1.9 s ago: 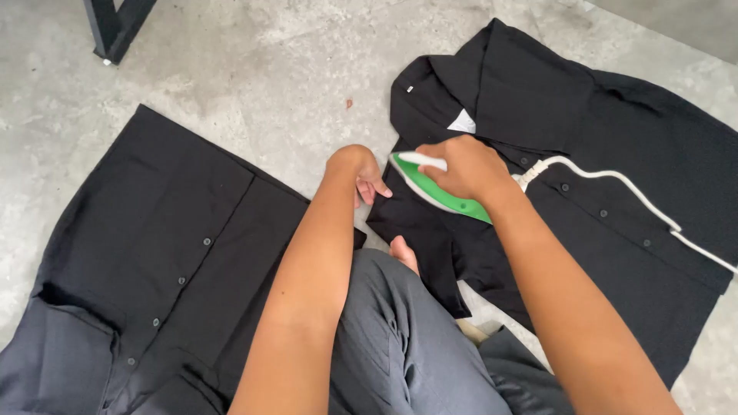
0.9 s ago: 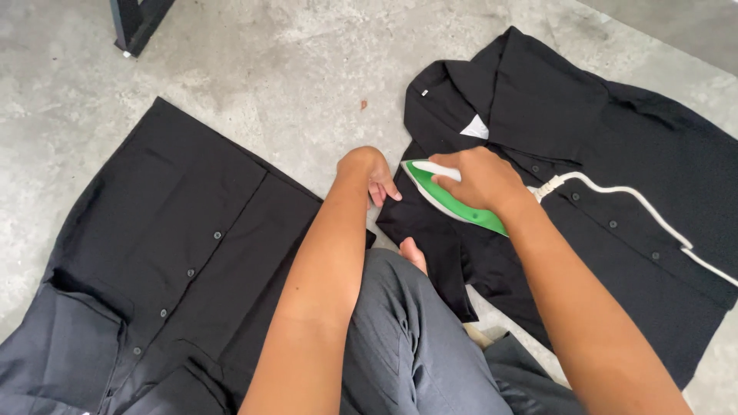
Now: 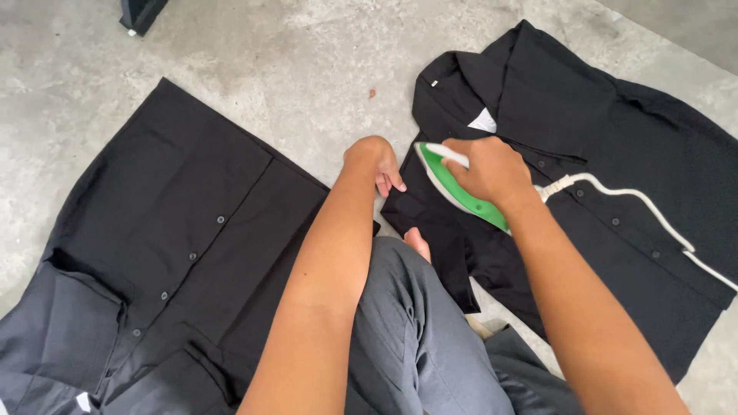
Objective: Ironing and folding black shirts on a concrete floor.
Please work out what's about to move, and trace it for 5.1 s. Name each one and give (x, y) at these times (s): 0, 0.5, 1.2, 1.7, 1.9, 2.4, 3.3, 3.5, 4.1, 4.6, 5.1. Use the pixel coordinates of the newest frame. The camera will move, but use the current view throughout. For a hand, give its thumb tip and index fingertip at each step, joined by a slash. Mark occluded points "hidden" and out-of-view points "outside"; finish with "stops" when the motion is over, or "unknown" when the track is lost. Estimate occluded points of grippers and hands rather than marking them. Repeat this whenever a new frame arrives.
green and white iron: (468, 187) (463, 193) (465, 188) (468, 182) (469, 185) (465, 185) (465, 189) (478, 187) (506, 213) (511, 229) (531, 258)
right hand: (453, 162)/(445, 146) (443, 181)/(433, 164) (445, 168)/(440, 152) (450, 153)/(447, 140) (447, 161)/(443, 148) (442, 166)/(439, 149) (448, 172)/(440, 155) (466, 167)/(461, 149) (490, 201)/(485, 184) (494, 216)/(490, 195) (520, 250)/(514, 227)

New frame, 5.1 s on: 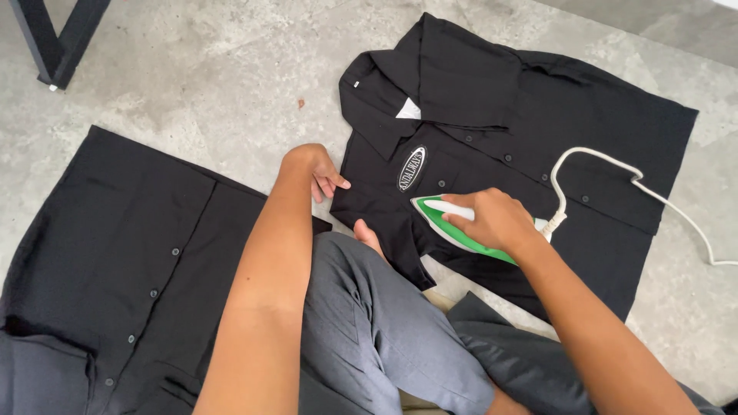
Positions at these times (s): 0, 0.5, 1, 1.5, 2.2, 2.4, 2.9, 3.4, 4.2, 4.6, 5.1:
green and white iron: (473, 227) (513, 239) (660, 258) (717, 277) (693, 285) stops
black shirt with oval logo patch: (510, 166) (510, 166) (510, 166) (510, 166) (510, 166) (510, 166) (500, 171) (505, 143) (522, 136) (528, 136) (528, 136)
left hand: (346, 189)/(331, 191) (346, 186)/(326, 189) (392, 170)/(361, 173) (437, 189)/(443, 151) (433, 197)/(445, 147) (433, 196)/(446, 146) (430, 201)/(438, 149) (440, 174)/(443, 127) (445, 181)/(438, 139) (441, 176)/(437, 137) (424, 176)/(436, 161)
right hand: (453, 220)/(446, 201) (510, 235)/(508, 213) outside/(729, 259) outside outside outside (557, 235)/(576, 212) (558, 201)/(575, 180) (516, 217)/(528, 195) (515, 213)/(532, 195) (459, 245)/(466, 215)

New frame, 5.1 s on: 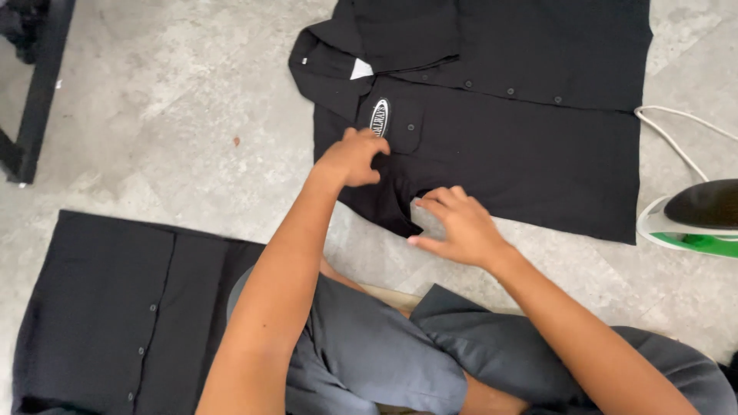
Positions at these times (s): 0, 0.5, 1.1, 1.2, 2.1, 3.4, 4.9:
black shirt with oval logo patch: (473, 104) (472, 122) (477, 143) (477, 143) (472, 121) (469, 128) (459, 137)
left hand: (373, 175)/(384, 154) (350, 235)/(361, 232) (343, 261)/(353, 262) (342, 259)/(349, 253) (325, 187)/(307, 175) (316, 232)/(308, 232) (309, 268)/(305, 258)
right hand: (416, 244)/(420, 208) (401, 278)/(399, 272) (407, 270)/(408, 262) (415, 262)/(416, 254) (416, 209)/(418, 212) (371, 259)/(374, 219) (376, 291)/(370, 289)

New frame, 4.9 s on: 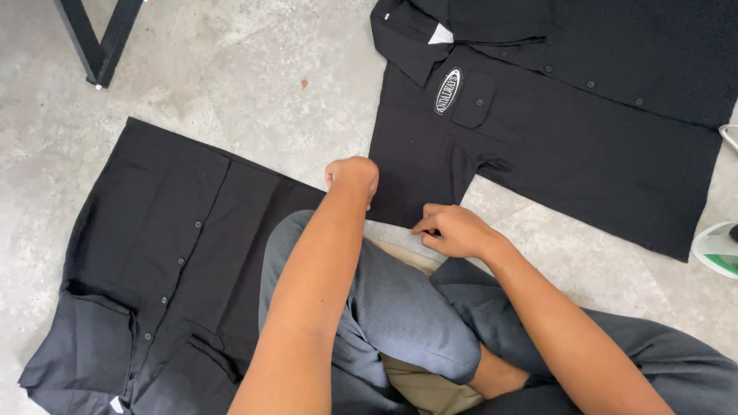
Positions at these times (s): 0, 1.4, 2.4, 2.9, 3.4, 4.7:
green and white iron: (718, 249) (718, 249) (718, 249) (718, 249) (718, 249) (582, 191)
black shirt with oval logo patch: (548, 98) (553, 98) (551, 82) stops
left hand: (359, 207)/(355, 198) (377, 164)/(367, 163) (380, 195)/(391, 131) (548, 209)/(562, 187) outside (385, 119)/(379, 97)
right hand: (425, 237)/(417, 236) (413, 237)/(409, 200) (417, 235)/(412, 201) (658, 240)/(646, 208) outside (599, 185)/(613, 166)

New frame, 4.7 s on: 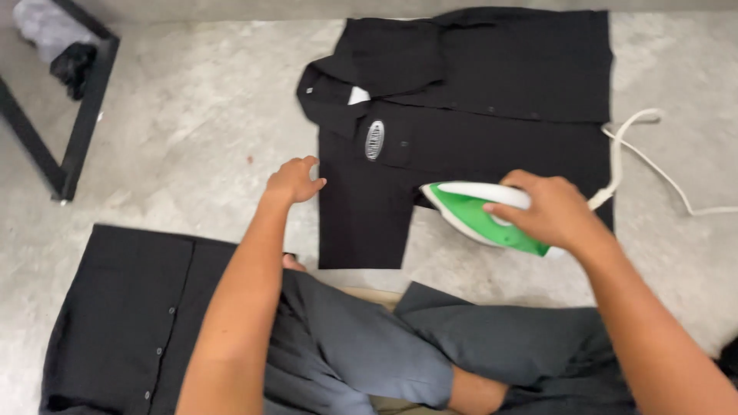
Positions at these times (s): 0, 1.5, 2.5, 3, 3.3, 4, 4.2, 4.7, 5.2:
green and white iron: (490, 216) (368, 219) (383, 234) (379, 242) (372, 246) (368, 253) (370, 252) (367, 246) (371, 255)
left hand: (321, 181)/(314, 163) (315, 165)/(297, 148) (318, 167)/(297, 149) (316, 167)/(297, 151) (319, 170)/(299, 151) (320, 191)/(299, 150) stops
right hand: (493, 211)/(503, 193) (332, 213)/(338, 200) (344, 228)/(350, 219) (340, 236)/(346, 224) (338, 243)/(340, 230) (334, 249)/(338, 235) (335, 247)/(339, 233) (330, 242)/(335, 229) (334, 254)/(338, 240)

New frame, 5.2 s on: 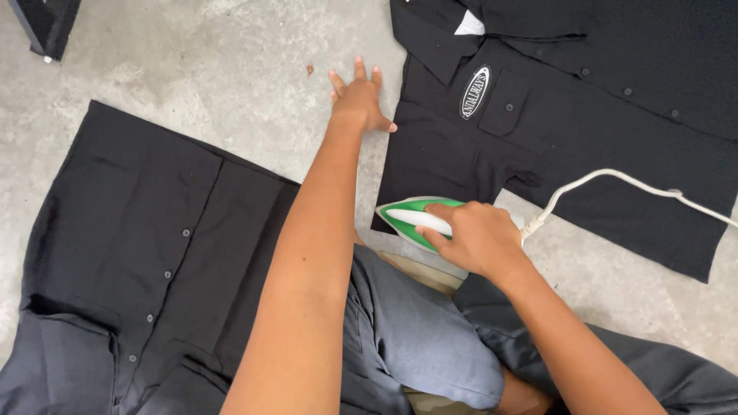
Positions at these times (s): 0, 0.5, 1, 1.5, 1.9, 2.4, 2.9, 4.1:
green and white iron: (438, 226) (439, 225) (437, 218) (427, 214) (431, 216) (433, 217) (432, 223) (431, 203)
right hand: (428, 232)/(430, 212) (429, 228)/(430, 210) (426, 219)/(430, 203) (415, 214)/(420, 197) (420, 217)/(423, 199) (419, 218)/(427, 201) (419, 226)/(425, 210) (424, 183)/(445, 182)

